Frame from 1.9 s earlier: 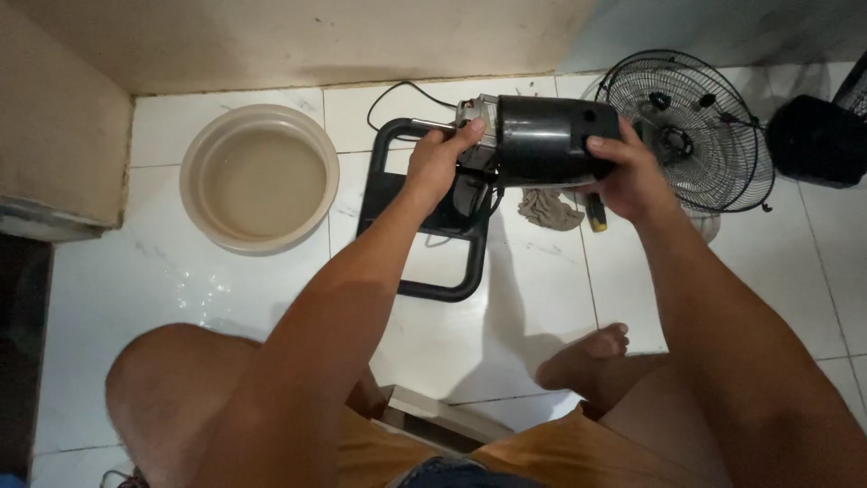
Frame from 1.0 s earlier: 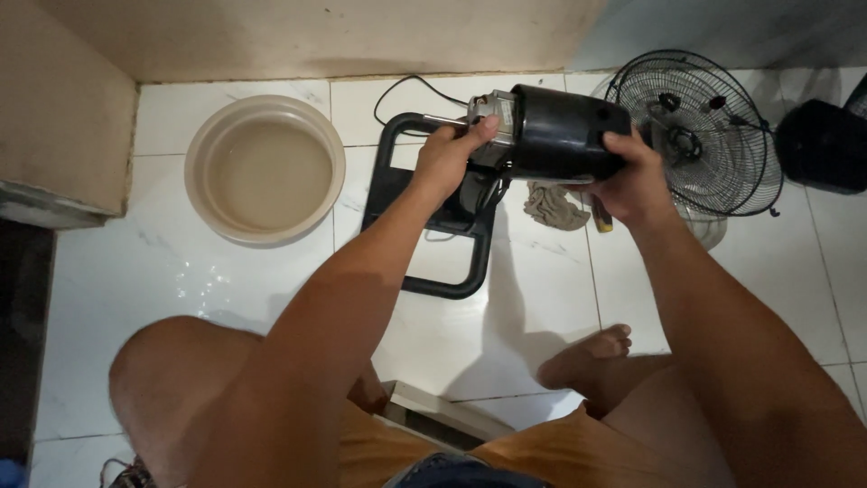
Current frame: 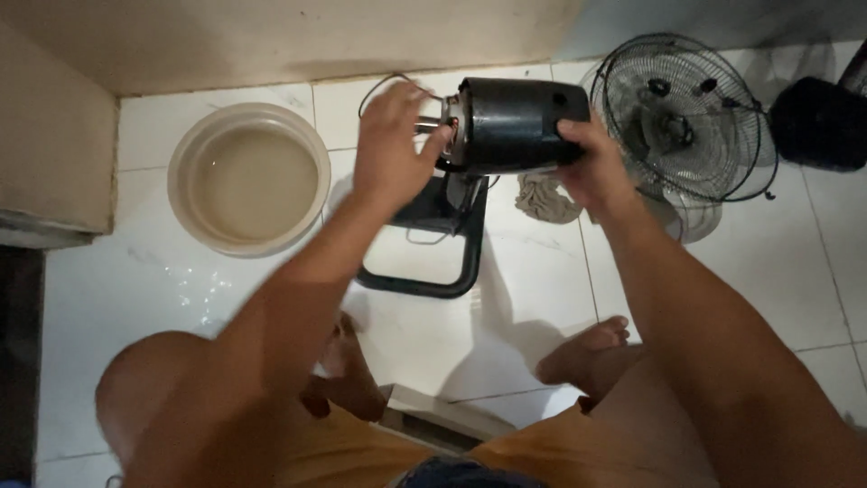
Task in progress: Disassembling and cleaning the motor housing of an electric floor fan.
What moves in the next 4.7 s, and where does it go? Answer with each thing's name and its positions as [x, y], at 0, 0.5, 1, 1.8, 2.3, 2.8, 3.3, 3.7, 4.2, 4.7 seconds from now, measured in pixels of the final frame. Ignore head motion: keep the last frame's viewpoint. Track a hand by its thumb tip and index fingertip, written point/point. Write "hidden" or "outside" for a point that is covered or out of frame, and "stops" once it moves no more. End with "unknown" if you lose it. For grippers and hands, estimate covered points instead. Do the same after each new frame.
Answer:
black plastic motor cover: [524, 123] [504, 125] [499, 120] [494, 130] [502, 127] [497, 133] [502, 142] [493, 142] [499, 153] [519, 108]
black fan stand with motor: [431, 203] [435, 204] [439, 202] [442, 204] [444, 204] [443, 203] [437, 206] [437, 207] [450, 245] [451, 202]
left hand: [446, 128]/[426, 89] [435, 142]/[439, 135] [419, 147]/[426, 144] [421, 143]/[432, 140] [433, 142]/[444, 131] [415, 148]/[424, 149] [419, 147]/[428, 144] [422, 163]/[428, 152] [503, 196]/[464, 207] [505, 123]/[476, 117]
right hand: [561, 127]/[552, 96] [565, 107]/[540, 94] [554, 98]/[538, 77] [550, 108]/[532, 97] [563, 103]/[541, 104] [553, 115]/[548, 94] [557, 135]/[551, 101] [544, 125]/[547, 100] [557, 116]/[530, 118] [553, 89]/[532, 105]

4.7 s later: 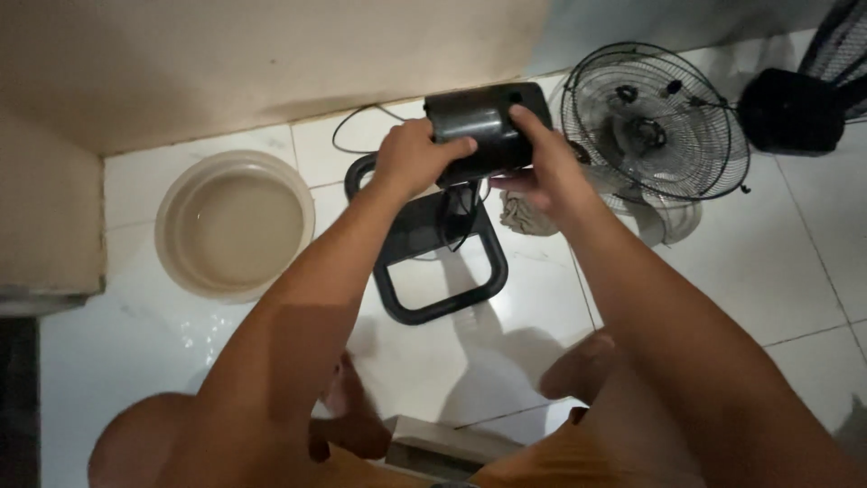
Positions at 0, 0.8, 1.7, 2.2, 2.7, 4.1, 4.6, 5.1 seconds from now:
black fan stand with motor: [432, 225] [441, 224] [441, 213] [447, 211] [451, 203] [438, 216] stops
left hand: [475, 147]/[448, 142] [436, 149]/[436, 142] [439, 136]/[451, 131] [436, 127]/[447, 121] [423, 123]/[431, 115] [439, 144]/[441, 128] [446, 149]/[450, 133] [427, 134]/[438, 128]
right hand: [517, 110]/[501, 126] [523, 125]/[516, 130] [539, 115]/[521, 124] [542, 114]/[519, 117] [544, 117]/[523, 120] [529, 108]/[522, 115] [539, 101]/[522, 110] [539, 121]/[526, 103]

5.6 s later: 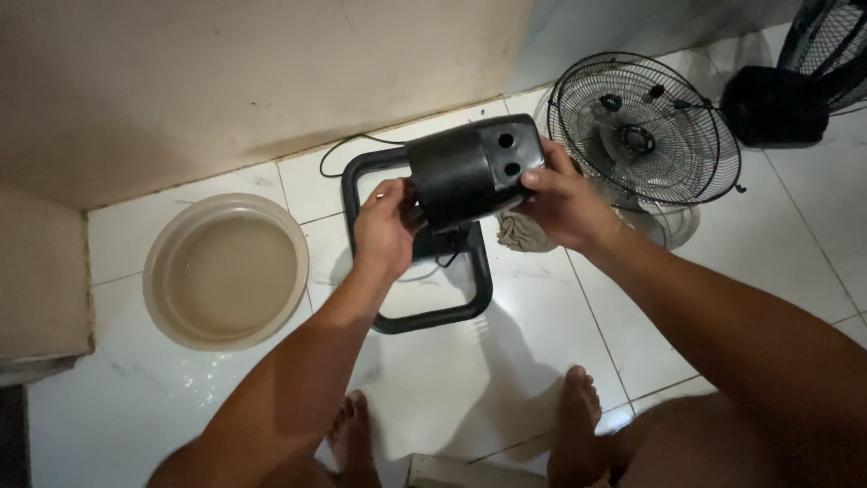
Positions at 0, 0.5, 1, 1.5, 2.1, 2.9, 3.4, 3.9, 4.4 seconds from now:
black plastic motor cover: [474, 169] [470, 175] [476, 181] [471, 168] [472, 133] [469, 132] stops
black fan stand with motor: [427, 241] [426, 249] [427, 258] [428, 255] [427, 228] [427, 227] [420, 225] [426, 220] [427, 224]
left hand: [397, 182]/[406, 185] [400, 188]/[414, 191] [403, 182]/[417, 183] [421, 184]/[421, 165] [416, 140]/[424, 132] [444, 138]/[437, 142] [368, 162]/[374, 160] [421, 186]/[425, 182] [422, 189]/[415, 175]
right hand: [526, 178]/[522, 138] [523, 178]/[509, 142] [525, 178]/[501, 161] [496, 176]/[497, 145] [487, 141]/[513, 95] [486, 141]/[523, 89] [484, 139]/[521, 85] [471, 142]/[504, 87] [467, 148]/[501, 91]

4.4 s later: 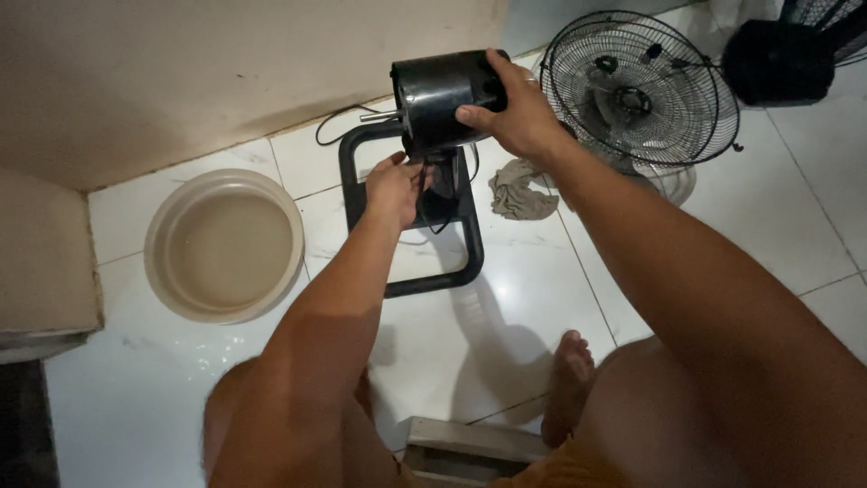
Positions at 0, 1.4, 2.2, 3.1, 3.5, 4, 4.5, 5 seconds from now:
round black wire fan grille: [639, 89] [639, 89] [639, 89] [639, 89] [648, 71] [640, 93] [624, 117] [632, 123]
small black knob: [653, 52] [653, 52] [653, 52] [653, 52] [653, 52] [653, 52] [653, 52] [647, 87]
left hand: [417, 165]/[410, 150] [392, 158]/[383, 143] [345, 136]/[342, 124] [592, 123]/[597, 96] [604, 137]/[609, 115] [595, 181]/[595, 160] [575, 198]/[569, 197] [576, 198]/[575, 190]
right hand: [460, 118]/[494, 55] [517, 66]/[517, 62] [539, 54]/[538, 46] [585, 109]/[590, 103] [612, 126]/[611, 110] [634, 107]/[640, 88] [632, 98]/[649, 74] [643, 117]/[647, 99]

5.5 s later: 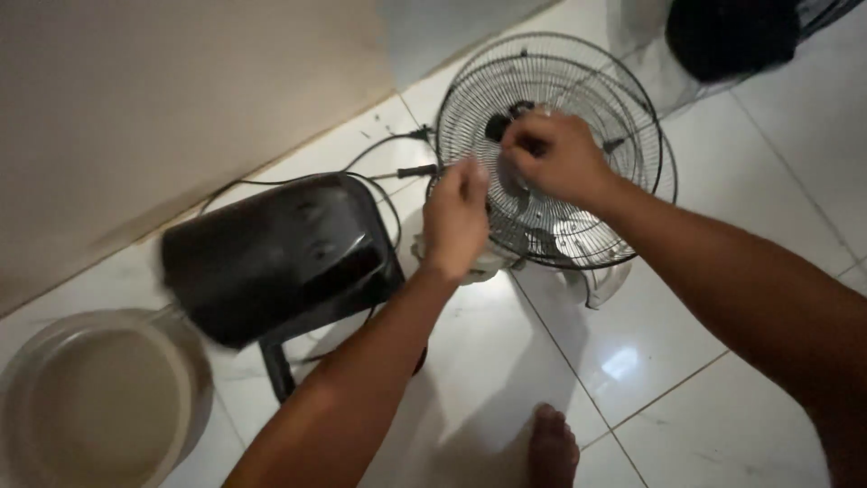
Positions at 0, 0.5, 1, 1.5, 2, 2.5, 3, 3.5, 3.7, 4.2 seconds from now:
black plastic motor cover: [278, 258] [278, 258] [278, 258] [278, 258] [278, 258] [317, 272] [330, 260] [325, 265] [324, 267] [318, 269]
small black knob: [499, 129] [389, 282] [371, 280] [355, 289] [365, 299] [382, 233] [364, 236] [333, 250] [329, 255] [320, 257]
left hand: [490, 173]/[485, 168] [406, 185]/[435, 171] [381, 209]/[400, 190] [369, 208]/[398, 197] [387, 236]/[411, 233] [368, 240]/[336, 192] [377, 249]/[346, 189] stops
right hand: [512, 153]/[509, 148] [441, 240]/[429, 212] [421, 212]/[422, 231] [399, 231]/[402, 221] [402, 264]/[401, 240] [419, 203]/[419, 161] [405, 203]/[392, 165] [400, 210]/[375, 181] [396, 213]/[370, 185] [391, 212]/[363, 189]

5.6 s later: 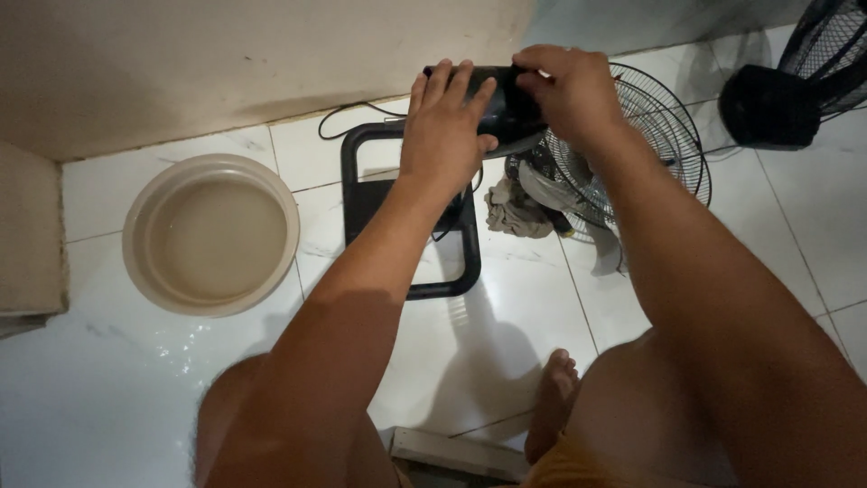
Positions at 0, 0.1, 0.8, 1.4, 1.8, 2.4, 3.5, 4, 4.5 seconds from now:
right hand: [521, 79]/[518, 56] [519, 79]/[517, 57] [521, 77]/[521, 58] [526, 59]/[507, 74] [527, 61]/[513, 76] [512, 72]/[524, 55] [517, 70]/[500, 84] [526, 58]/[519, 71] [515, 82]/[527, 60]

